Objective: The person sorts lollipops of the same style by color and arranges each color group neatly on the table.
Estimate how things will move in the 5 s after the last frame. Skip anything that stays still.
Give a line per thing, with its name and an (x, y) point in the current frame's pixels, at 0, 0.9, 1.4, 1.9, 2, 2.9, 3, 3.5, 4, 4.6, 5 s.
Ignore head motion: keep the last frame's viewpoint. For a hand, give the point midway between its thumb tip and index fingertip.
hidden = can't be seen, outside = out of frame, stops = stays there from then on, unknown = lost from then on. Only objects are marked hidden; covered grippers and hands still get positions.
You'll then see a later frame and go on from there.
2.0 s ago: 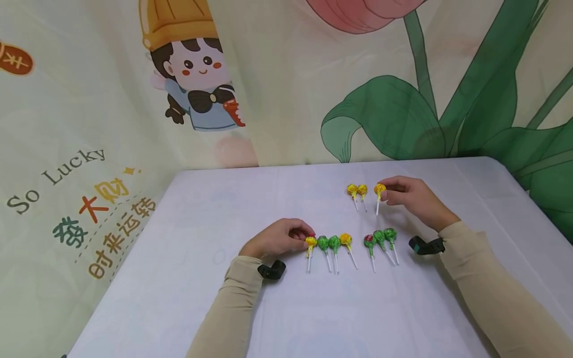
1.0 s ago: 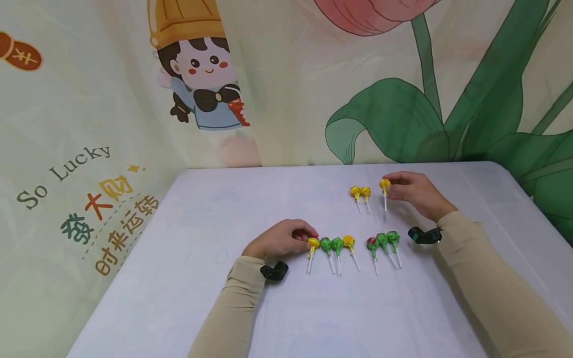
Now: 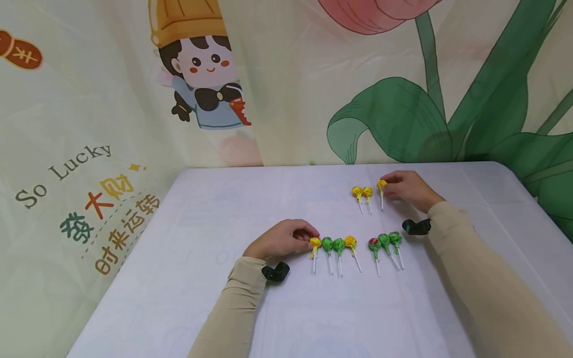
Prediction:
right hand: (364, 184) (363, 187) (361, 187) (360, 189) (360, 189) (360, 188) (360, 188) (360, 189) (362, 189) (369, 189) (374, 191)

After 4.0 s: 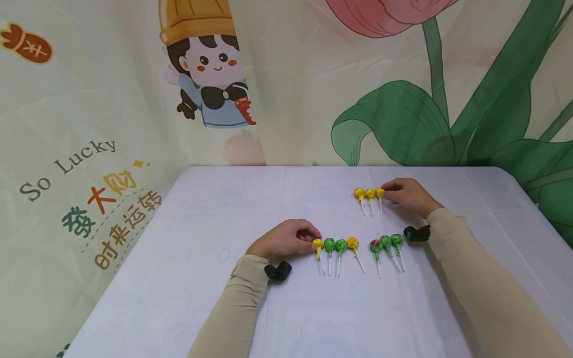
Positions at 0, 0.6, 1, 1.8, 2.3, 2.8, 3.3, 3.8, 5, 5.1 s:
yellow lollipop: (319, 248) (320, 246) (320, 246) (319, 237) (318, 235) (317, 232) (317, 229) (317, 227) (326, 213) (326, 213)
left hand: (303, 242) (303, 242) (304, 242) (303, 234) (302, 230) (304, 226) (302, 224) (302, 223) (309, 208) (310, 208)
right hand: (364, 191) (372, 191) (377, 193) (361, 209) (352, 218) (344, 227) (338, 234) (336, 237) stops

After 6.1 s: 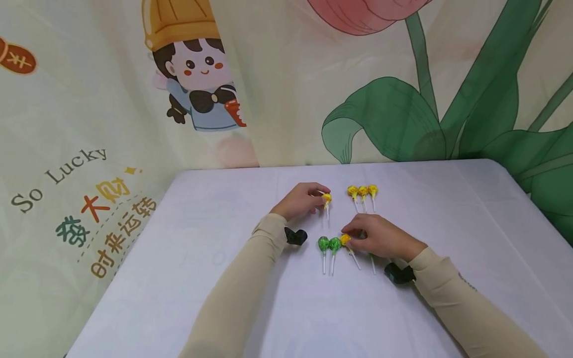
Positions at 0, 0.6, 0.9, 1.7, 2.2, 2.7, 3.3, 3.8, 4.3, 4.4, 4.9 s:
yellow lollipop: (327, 202) (331, 197) (333, 197) (337, 194) (340, 193) (341, 192) (343, 192) (343, 193) (343, 193) stops
left hand: (313, 196) (316, 193) (317, 192) (323, 190) (326, 189) (326, 188) (327, 188) (327, 188) (326, 189) (326, 189) (321, 189)

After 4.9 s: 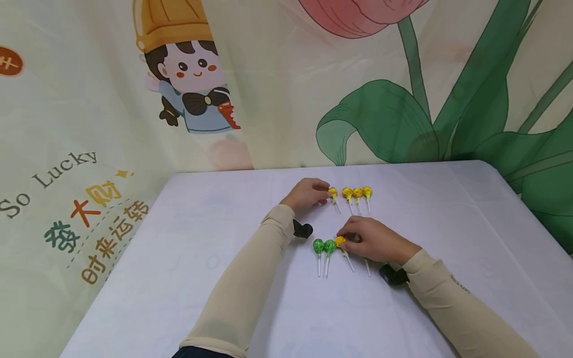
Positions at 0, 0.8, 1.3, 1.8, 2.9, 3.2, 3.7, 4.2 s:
yellow lollipop: (342, 245) (342, 245) (342, 245) (342, 244) (344, 240) (344, 235) (346, 228) (348, 223)
left hand: (315, 191) (316, 193) (320, 193) (321, 193) (310, 199) (307, 206) (305, 217) (304, 226)
right hand: (324, 241) (324, 241) (324, 240) (324, 240) (326, 237) (326, 232) (327, 225) (330, 220)

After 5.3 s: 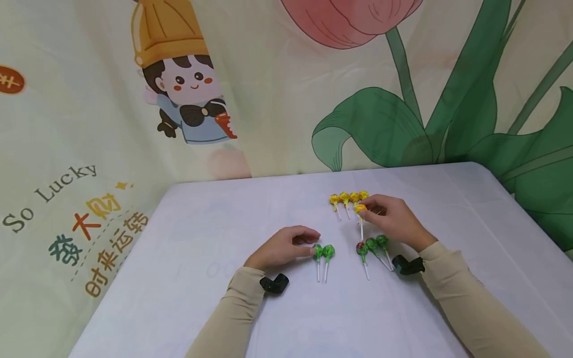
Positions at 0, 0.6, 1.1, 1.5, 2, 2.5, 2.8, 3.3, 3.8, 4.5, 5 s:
yellow lollipop: (361, 213) (368, 206) (372, 198) (375, 196) (378, 194) (379, 192) (378, 192) (374, 192) stops
right hand: (343, 210) (350, 202) (354, 194) (357, 191) (360, 189) (361, 188) (361, 188) (357, 188) stops

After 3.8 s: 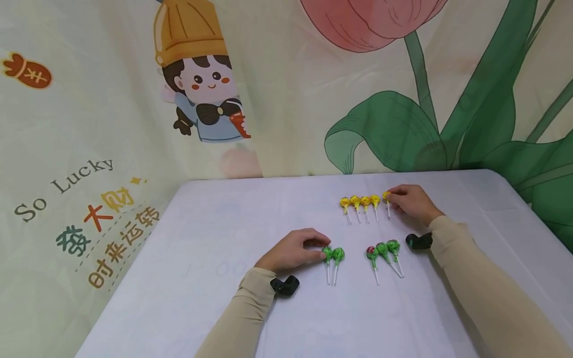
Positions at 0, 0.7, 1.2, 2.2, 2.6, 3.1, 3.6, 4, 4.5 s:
green lollipop: (328, 257) (328, 257) (328, 257) (327, 256) (327, 255) (326, 252) (323, 243) (322, 240) (322, 235)
left hand: (313, 248) (314, 247) (314, 247) (313, 250) (313, 249) (311, 245) (308, 236) (308, 233) (308, 228)
right hand: (370, 195) (368, 197) (368, 197) (374, 198) (378, 201) (376, 208) (377, 215) (379, 220) (379, 227)

